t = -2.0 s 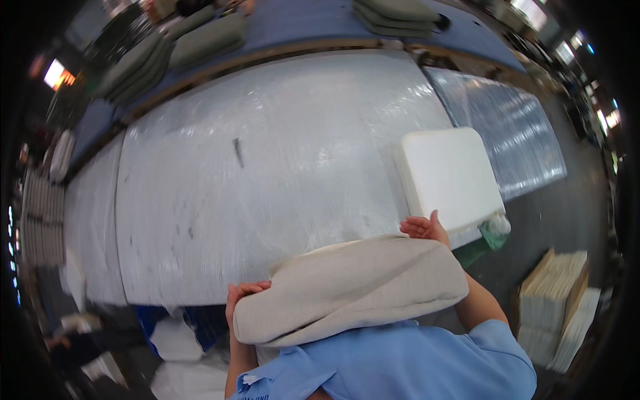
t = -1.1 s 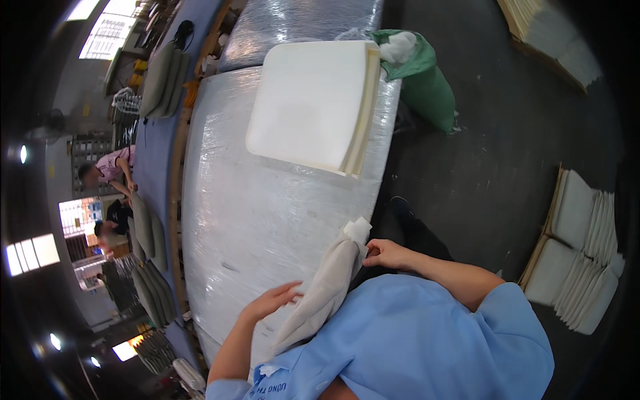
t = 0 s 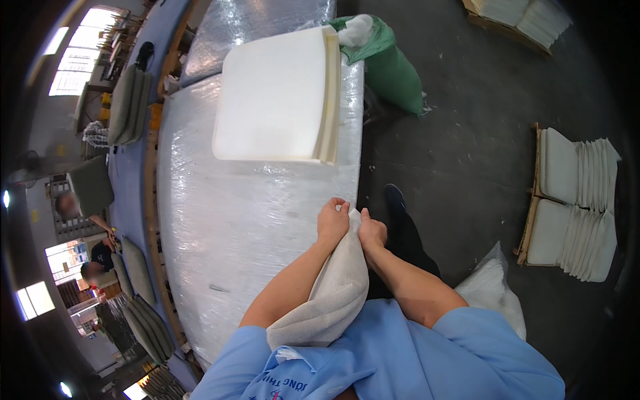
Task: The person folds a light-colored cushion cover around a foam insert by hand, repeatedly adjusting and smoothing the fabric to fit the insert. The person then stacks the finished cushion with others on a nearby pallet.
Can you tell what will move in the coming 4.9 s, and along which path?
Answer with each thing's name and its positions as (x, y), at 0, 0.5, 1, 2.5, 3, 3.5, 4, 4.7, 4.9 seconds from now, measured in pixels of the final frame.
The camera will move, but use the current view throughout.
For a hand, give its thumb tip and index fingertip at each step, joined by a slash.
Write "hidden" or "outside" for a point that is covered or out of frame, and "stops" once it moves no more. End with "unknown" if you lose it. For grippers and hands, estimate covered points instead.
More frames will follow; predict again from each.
beige fabric cushion cover with foam insert: (333, 290) (339, 294) (339, 299) (371, 292) (381, 293) (386, 289) (358, 298) (297, 285) (304, 294)
left hand: (346, 202)/(342, 204) (346, 199)/(341, 200) (335, 223)/(335, 239) (320, 246)/(327, 256) (315, 253)/(324, 261) (312, 253)/(322, 264) (293, 303)/(299, 301) (326, 344)/(324, 330) (335, 343)/(330, 327)
right hand: (365, 207)/(361, 225) (364, 209)/(363, 223) (367, 205)/(364, 220) (402, 249)/(381, 262) (410, 247)/(393, 262) (418, 243)/(403, 259) (398, 209)/(388, 229) (200, 198)/(222, 206) (178, 244)/(199, 233)

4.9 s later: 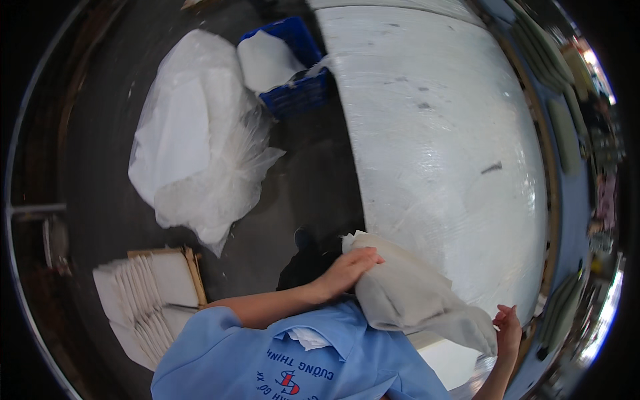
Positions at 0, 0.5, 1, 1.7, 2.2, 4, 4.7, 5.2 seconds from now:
beige fabric cushion cover with foam insert: (415, 293) (398, 282) (412, 273) (415, 274) (410, 290) (373, 307) stops
left hand: (375, 258)/(382, 261) (354, 266)/(342, 253) (362, 259)/(363, 259) (343, 241)/(350, 244) (343, 235)/(349, 240) (376, 234)/(370, 231) (389, 233)/(382, 231) (385, 235)/(379, 233)
right hand: (518, 304)/(499, 309) (373, 241)/(369, 232) (362, 227)/(366, 235) (345, 227)/(363, 230) (344, 225)/(350, 226) (403, 254)/(405, 254) (412, 250)/(414, 253) (425, 263)/(424, 268)

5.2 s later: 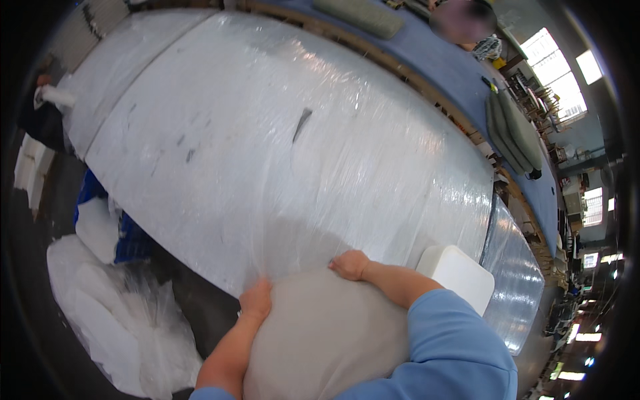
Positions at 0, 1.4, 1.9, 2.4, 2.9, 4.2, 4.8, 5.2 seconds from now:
beige fabric cushion cover with foam insert: (325, 338) (320, 298) (302, 314) (282, 327) (255, 307) (272, 309) (320, 312) (318, 309)
left hand: (269, 285)/(267, 286) (281, 336)/(297, 273) (286, 353)/(284, 308) (259, 399)/(262, 376) (266, 249)/(268, 226) (230, 235)/(241, 244) (221, 322)/(243, 321) (261, 367)/(261, 347)
right hand: (330, 267)/(337, 267) (302, 332)/(306, 317) (314, 297)/(329, 266) (323, 312)/(322, 296) (311, 265)/(311, 256) (368, 318)/(367, 317) (428, 266)/(415, 279) (394, 241)/(396, 254)

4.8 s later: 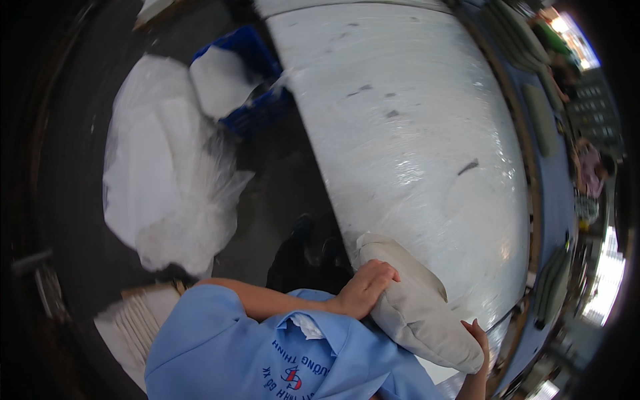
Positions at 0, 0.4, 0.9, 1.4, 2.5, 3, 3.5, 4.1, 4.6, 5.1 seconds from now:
beige fabric cushion cover with foam insert: (417, 303) (413, 299) (401, 294) (399, 296) (399, 317) (390, 319) (381, 321) (373, 319) (398, 317) (385, 287)
left hand: (387, 273)/(394, 281) (395, 321)/(396, 306) (355, 289)/(343, 278) (352, 285)/(355, 282) (328, 265)/(339, 271) (331, 260)/(343, 266) (339, 270)/(340, 260) (337, 252)/(326, 246) (347, 280)/(350, 271) (402, 172)/(394, 189)
right hand: (474, 320)/(458, 323) (469, 291)/(461, 299) (361, 253)/(359, 242) (340, 258)/(346, 257) (330, 259)/(334, 256) (331, 255)/(334, 254) (315, 256)/(326, 255) (385, 258)/(389, 254) (462, 299)/(447, 297) (417, 339)/(409, 327)

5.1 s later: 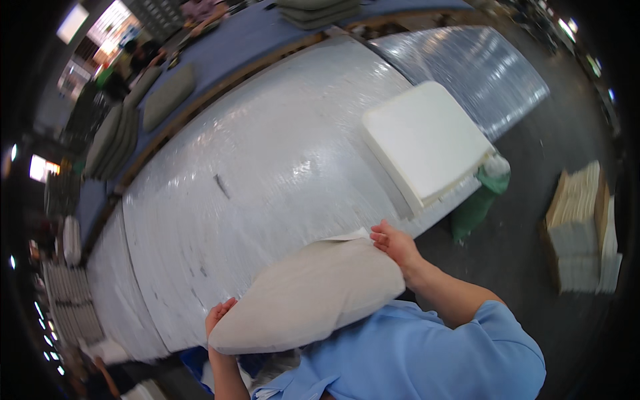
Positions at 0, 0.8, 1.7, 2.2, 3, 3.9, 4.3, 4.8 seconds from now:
beige fabric cushion cover with foam insert: (312, 293) (319, 271) (318, 287) (296, 296) (290, 323) (290, 331) (296, 304) (323, 296)
left hand: (217, 303)/(234, 299) (303, 298)/(300, 262) (285, 329)/(310, 300) (344, 282)/(365, 281) (363, 291)/(355, 289) (368, 291)/(365, 287) (313, 255)/(310, 253) (311, 237)/(309, 237)
right hand: (381, 220)/(371, 231) (344, 284)/(349, 278) (367, 275)/(363, 276) (355, 303)/(351, 302) (359, 296)/(345, 301) (362, 290)/(352, 293) (383, 274)/(369, 281) (337, 256)/(345, 240)

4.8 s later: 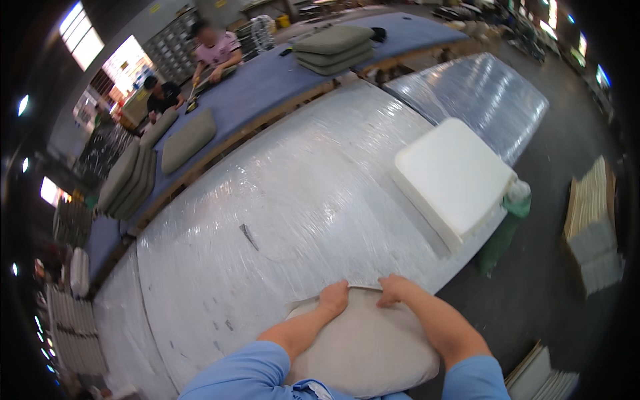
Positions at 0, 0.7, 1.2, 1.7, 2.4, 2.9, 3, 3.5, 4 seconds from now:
beige fabric cushion cover with foam insert: (365, 345) (358, 338) (354, 343) (349, 342) (348, 323) (342, 317) (338, 319) (341, 310) (431, 259)
left hand: (349, 285)/(346, 287) (352, 287)/(351, 289) (322, 301)/(319, 299) (302, 308)/(304, 304) (242, 307)/(267, 309) (225, 308)/(251, 295) (233, 317)/(253, 299) (320, 330)/(316, 322) (424, 308)/(443, 298)
right hand: (378, 303)/(384, 286) (379, 276)/(384, 281) (382, 288)/(384, 288) (398, 282)/(397, 285) (460, 263)/(430, 282) (441, 261)/(422, 275) (418, 270)/(404, 276) (350, 323)/(332, 279) (467, 259)/(470, 219)

